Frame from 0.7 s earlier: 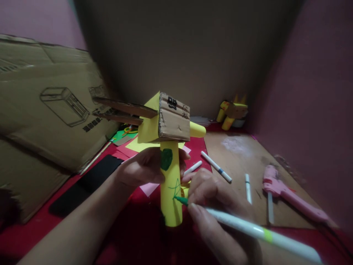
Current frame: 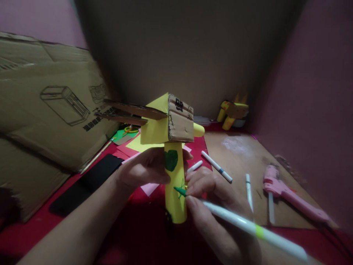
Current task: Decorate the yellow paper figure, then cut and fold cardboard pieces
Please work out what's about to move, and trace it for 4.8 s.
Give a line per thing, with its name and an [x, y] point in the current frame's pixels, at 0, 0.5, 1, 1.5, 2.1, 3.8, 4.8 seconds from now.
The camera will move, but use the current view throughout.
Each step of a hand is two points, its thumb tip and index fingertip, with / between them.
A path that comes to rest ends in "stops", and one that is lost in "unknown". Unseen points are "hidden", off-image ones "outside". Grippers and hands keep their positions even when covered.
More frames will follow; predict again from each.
green-tipped white marker: [243, 224] [249, 224] [251, 220] [250, 220] [253, 219] [252, 223] [202, 230]
left hand: [169, 181]/[187, 156] [167, 178]/[186, 155] [164, 173]/[184, 156] [156, 155]/[180, 156] [167, 169]/[186, 155] [162, 150]/[184, 155] [172, 163]/[190, 148]
right hand: [191, 201]/[190, 208] [195, 198]/[197, 209] [197, 197]/[202, 208] [198, 196]/[204, 209] [198, 198]/[204, 208] [198, 204]/[197, 202] [190, 205]/[180, 218]

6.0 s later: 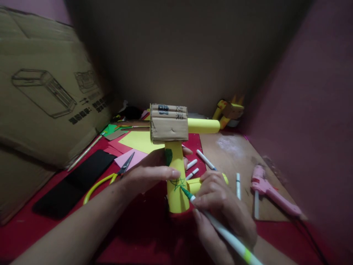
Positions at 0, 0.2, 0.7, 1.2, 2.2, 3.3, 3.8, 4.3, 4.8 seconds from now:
green-tipped white marker: [223, 231] [223, 232] [226, 232] [230, 232] [230, 236] [234, 235] stops
left hand: [179, 173]/[189, 154] [180, 174]/[187, 154] [179, 177]/[189, 154] [181, 176]/[191, 153] [183, 178]/[192, 157] stops
right hand: [198, 207]/[196, 212] [196, 206]/[195, 213] [199, 201]/[201, 215] [202, 202]/[202, 214] [200, 205]/[201, 218] [204, 204]/[204, 218] [201, 205]/[203, 220] [201, 206]/[202, 217] [205, 204]/[207, 219]

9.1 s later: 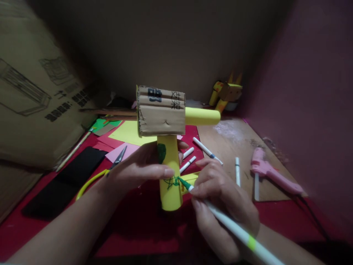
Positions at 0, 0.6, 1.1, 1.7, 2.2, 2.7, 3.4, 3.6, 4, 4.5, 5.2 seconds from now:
green-tipped white marker: [232, 225] [230, 229] [229, 227] [227, 230] [232, 226] [228, 229] [230, 230] [227, 231] [229, 231] [229, 230] [225, 228]
right hand: [197, 191]/[196, 205] [196, 195]/[194, 209] [195, 193]/[192, 208] [196, 192]/[194, 208] [197, 195]/[193, 207] [196, 195]/[194, 209] [194, 196]/[194, 212] [192, 198]/[192, 213] [194, 197]/[194, 212] [196, 197]/[194, 211] [192, 195]/[189, 206]

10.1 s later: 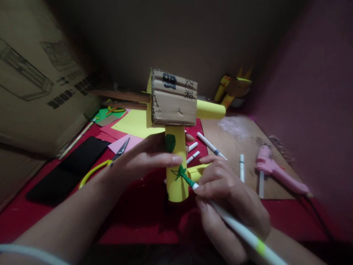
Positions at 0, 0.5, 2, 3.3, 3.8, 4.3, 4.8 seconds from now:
green-tipped white marker: [237, 226] [232, 228] [231, 229] [227, 226] [226, 228] [227, 227] [232, 226]
left hand: [185, 157]/[190, 141] [185, 157]/[190, 141] [186, 159]/[191, 141] [186, 161]/[192, 146] [186, 160]/[190, 150] [187, 160]/[192, 145] [186, 161]/[186, 153]
right hand: [200, 194]/[199, 205] [196, 196]/[195, 210] [198, 195]/[197, 211] [194, 192]/[191, 201] [197, 195]/[192, 205] [195, 195]/[191, 205] [201, 190]/[198, 204]

